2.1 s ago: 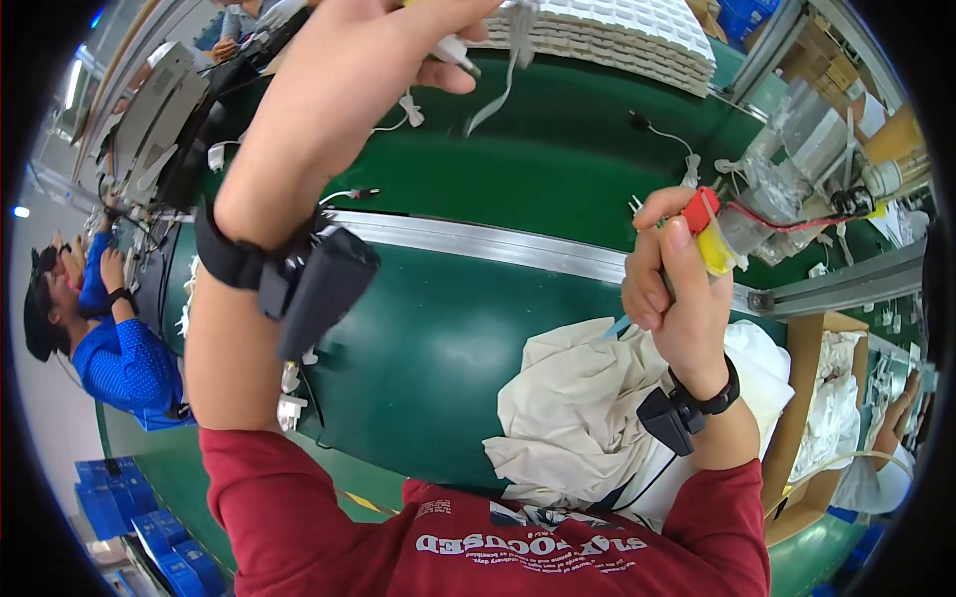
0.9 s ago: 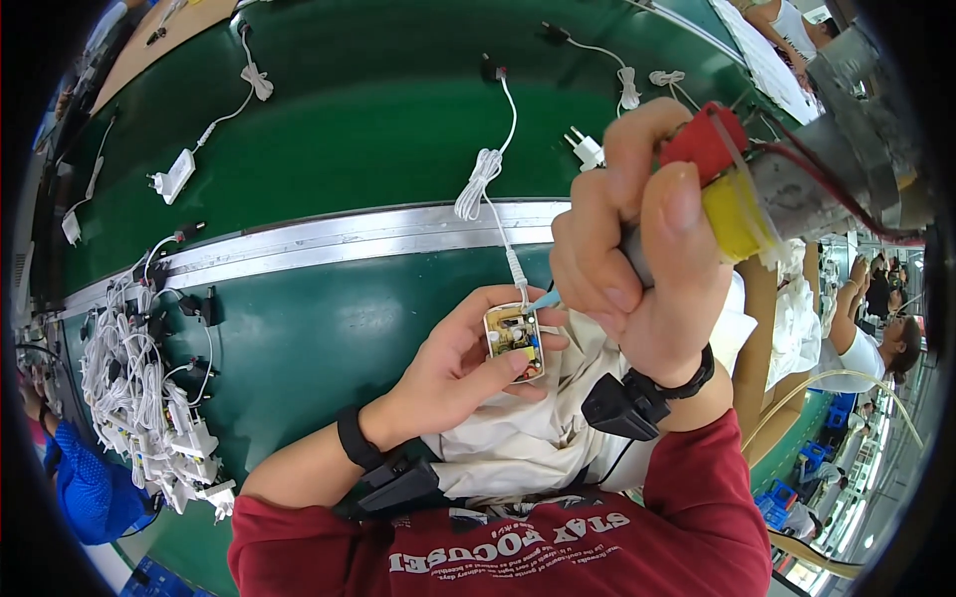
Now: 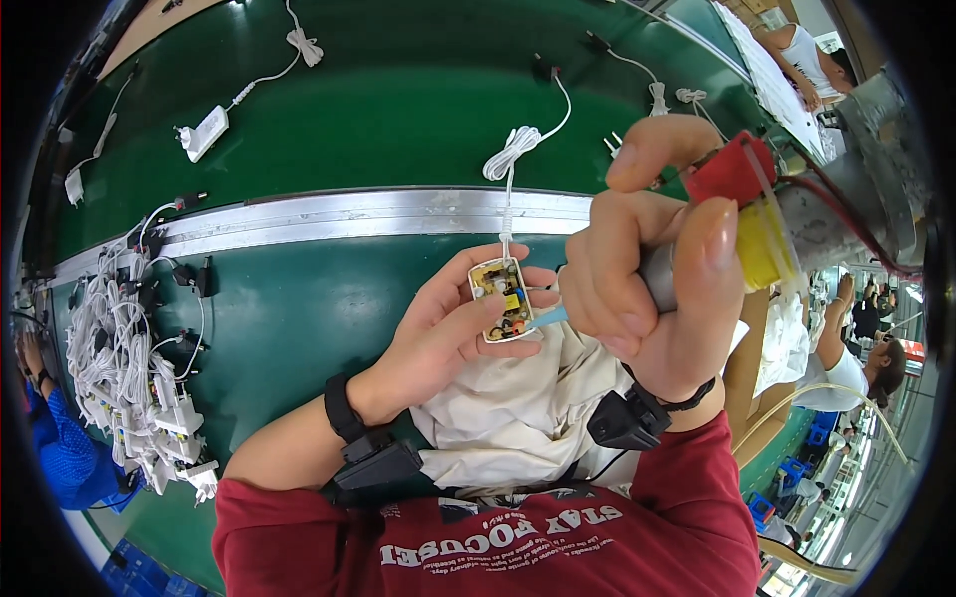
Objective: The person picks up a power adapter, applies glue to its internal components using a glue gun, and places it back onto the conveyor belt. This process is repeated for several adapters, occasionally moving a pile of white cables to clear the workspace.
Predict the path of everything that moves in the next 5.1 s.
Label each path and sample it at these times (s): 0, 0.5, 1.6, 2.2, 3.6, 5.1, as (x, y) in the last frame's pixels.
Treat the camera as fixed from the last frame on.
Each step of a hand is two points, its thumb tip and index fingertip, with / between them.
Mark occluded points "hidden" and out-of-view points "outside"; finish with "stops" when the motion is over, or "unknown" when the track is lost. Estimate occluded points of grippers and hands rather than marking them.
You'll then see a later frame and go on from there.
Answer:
glue gun with red switch and blue nozzle: (756, 245) (737, 256) (722, 230) (732, 206) (750, 251) (750, 230)
white power adapter with cable: (502, 300) (505, 305) (515, 116) stops
white power adapter with cable: (203, 134) (203, 134) (263, 103) (554, 370) (506, 334) hidden
left hand: (500, 297)/(524, 254) (492, 285)/(534, 254) (287, 109)/(272, 85) (520, 348)/(533, 292) (494, 317)/(515, 265) (490, 102)/(473, 40)
right hand: (736, 186)/(641, 195) (717, 235)/(614, 209) (693, 178)/(605, 169) (662, 165)/(632, 163) (733, 218)/(633, 204) (740, 181)/(646, 176)

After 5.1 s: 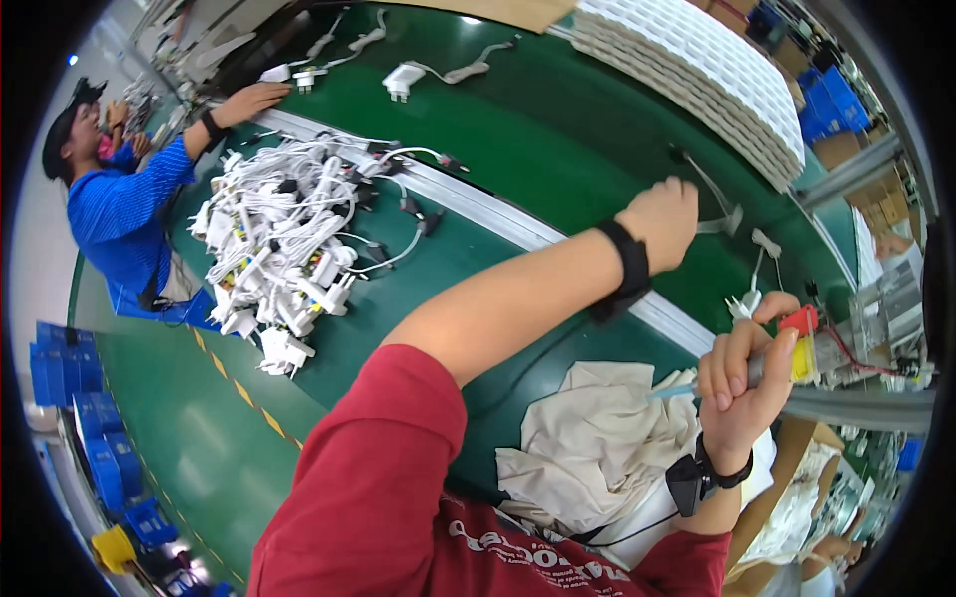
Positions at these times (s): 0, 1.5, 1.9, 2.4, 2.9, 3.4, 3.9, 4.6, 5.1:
glue gun with red switch and blue nozzle: (799, 358) (775, 342) (773, 346) (769, 349) (766, 357) (794, 335) (785, 340) (783, 351) (782, 353)
white power adapter with cable: hidden (219, 225) (213, 226) (222, 133) (708, 138) (687, 380) (695, 369) (688, 347) (704, 344)
left hand: (687, 237)/(696, 189) (224, 227)/(211, 207) (222, 222)/(207, 214) (249, 74)/(287, 83) (722, 172)/(696, 157) (640, 381)/(652, 361) (632, 393)/(657, 365) (631, 359)/(652, 336) (640, 343)/(663, 342)
right hand: (802, 332)/(763, 316) (768, 312)/(737, 306) (769, 314)/(737, 309) (764, 319)/(732, 315) (760, 324)/(728, 319) (785, 297)/(762, 295) (779, 303)/(751, 307) (774, 330)/(741, 322) (779, 329)/(740, 319)

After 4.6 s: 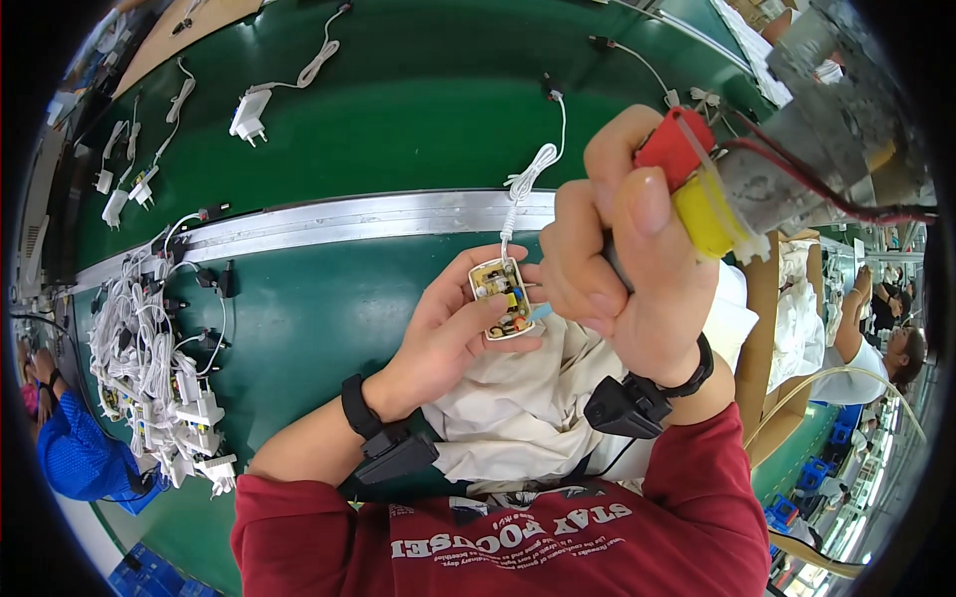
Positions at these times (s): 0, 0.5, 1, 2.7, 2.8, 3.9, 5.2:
glue gun with red switch and blue nozzle: (708, 213) (707, 223) (709, 214) (686, 177) (684, 176) (638, 171) (510, 217)
white power adapter with cable: (500, 298) (504, 297) (488, 309) (466, 151) (466, 151) (466, 151) hidden
white power adapter with cable: (249, 115) (249, 115) (249, 115) (488, 317) (493, 321) (463, 312) hidden
left hand: (501, 297)/(519, 250) (493, 278)/(534, 251) (489, 275)/(530, 247) (488, 318)/(489, 277) (494, 329)/(499, 285) (452, 321)/(475, 264) unknown
right hand: (662, 186)/(599, 192) (671, 182)/(592, 189) (676, 165)/(566, 150) (597, 104)/(527, 118) (611, 88)/(523, 109) (541, 66)/(483, 141) (384, 190)/(409, 176)

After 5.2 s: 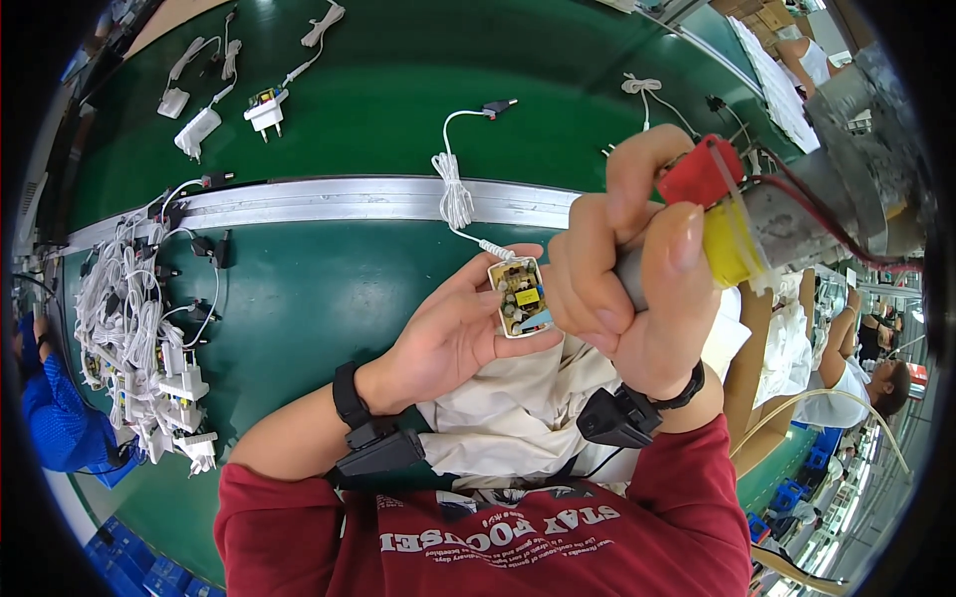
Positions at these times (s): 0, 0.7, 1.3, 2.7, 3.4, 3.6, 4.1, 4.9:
glue gun with red switch and blue nozzle: (729, 243) (740, 247) (739, 240) (764, 229) (757, 243) (743, 260) (759, 241) (747, 242)
white power adapter with cable: hidden (630, 35) (613, 104) stops
white power adapter with cable: (266, 110) (266, 110) (327, 102) (543, 312) (546, 300) (557, 305) (566, 301) (630, 123)
white power adapter with cable: (197, 133) (197, 133) (197, 133) (197, 133) (197, 133) (197, 133) (197, 133) (344, 194)
right hand: (704, 217)/(612, 189) (715, 203)/(624, 177) (702, 191)/(638, 189) (754, 175)/(674, 184) (749, 193)/(660, 196) (732, 234)/(642, 213) (749, 203)/(655, 184) (733, 204)/(655, 190)

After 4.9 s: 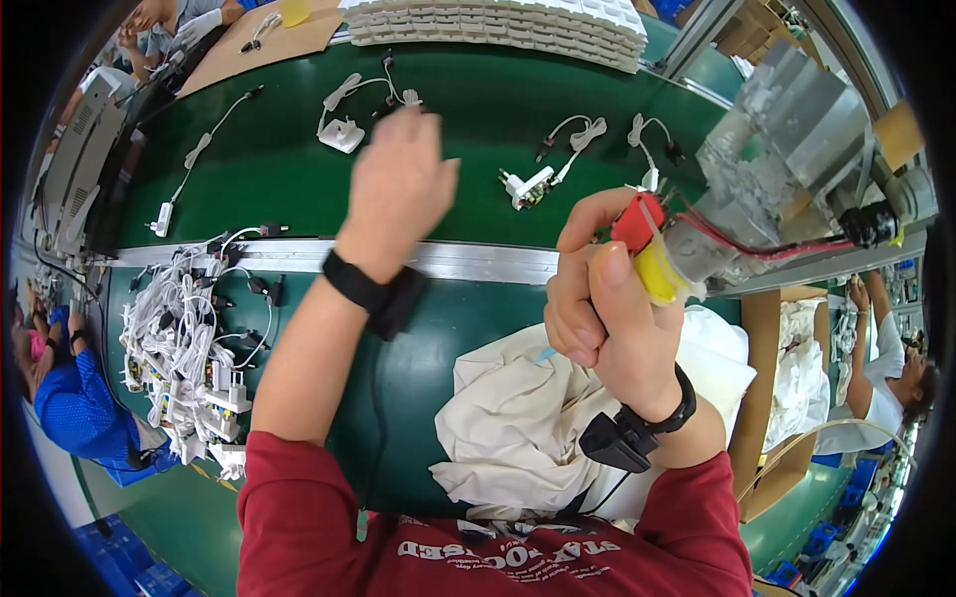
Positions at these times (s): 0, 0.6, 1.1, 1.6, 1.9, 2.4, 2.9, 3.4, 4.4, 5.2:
glue gun with red switch and blue nozzle: (659, 272) (674, 254) (666, 246) (658, 246) (660, 268) (651, 271) (632, 291) (656, 272) (640, 273) (669, 243)
white power adapter with cable: (353, 244) (450, 307) (523, 368) (524, 368) (507, 343) (506, 344) (513, 348) (524, 348) (593, 189) (593, 189)
white power adapter with cable: (341, 136) (341, 136) (341, 136) (341, 136) (341, 136) (341, 136) (341, 136) (341, 136) (483, 143) (531, 366)
left hand: (450, 154)/(434, 125) (476, 293)/(471, 278) (532, 375)/(546, 339) (531, 378)/(548, 339) (509, 347)/(526, 308) (506, 342)/(527, 311) (501, 334)/(537, 314) (510, 327)/(540, 311) (496, 146)/(474, 137) (535, 380)/(550, 338)
right hand: (620, 238)/(574, 238) (617, 225)/(589, 229) (635, 200)/(590, 227) (629, 203)/(589, 227) (627, 232)/(583, 242) (619, 256)/(581, 259) (589, 284)/(566, 277) (627, 249)/(567, 228) (587, 239)/(552, 242) (628, 201)/(593, 221)

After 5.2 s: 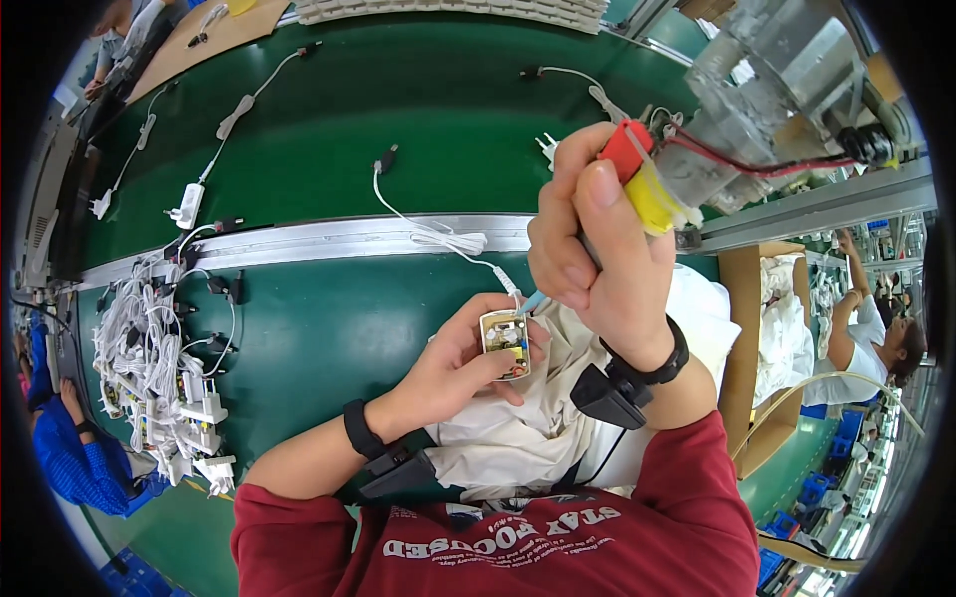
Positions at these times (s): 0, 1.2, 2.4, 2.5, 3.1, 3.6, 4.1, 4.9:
glue gun with red switch and blue nozzle: (653, 200) (643, 237) (641, 237) (652, 233) (623, 242) (618, 230) (643, 177) (637, 193)
white power adapter with cable: (505, 345) (476, 321) (496, 316) (504, 321) (477, 140) (496, 144) stops
white power adapter with cable: (188, 206) (188, 206) (188, 206) (188, 206) (188, 206) (287, 178) (509, 336) (507, 335)
left hand: (512, 354)/(524, 307) (489, 328)/(506, 280) (490, 313)/(516, 281) (496, 320)/(518, 289) (492, 165)/(490, 131) (316, 175)/(303, 155) (512, 341)/(520, 295) (515, 350)/(525, 296)
right hand: (604, 153)/(563, 178) (588, 206)/(562, 223) (591, 236)/(536, 213) (612, 228)/(539, 199) (570, 208)/(511, 207) (555, 194)/(513, 203) (588, 132)/(552, 150) (591, 154)/(568, 185)

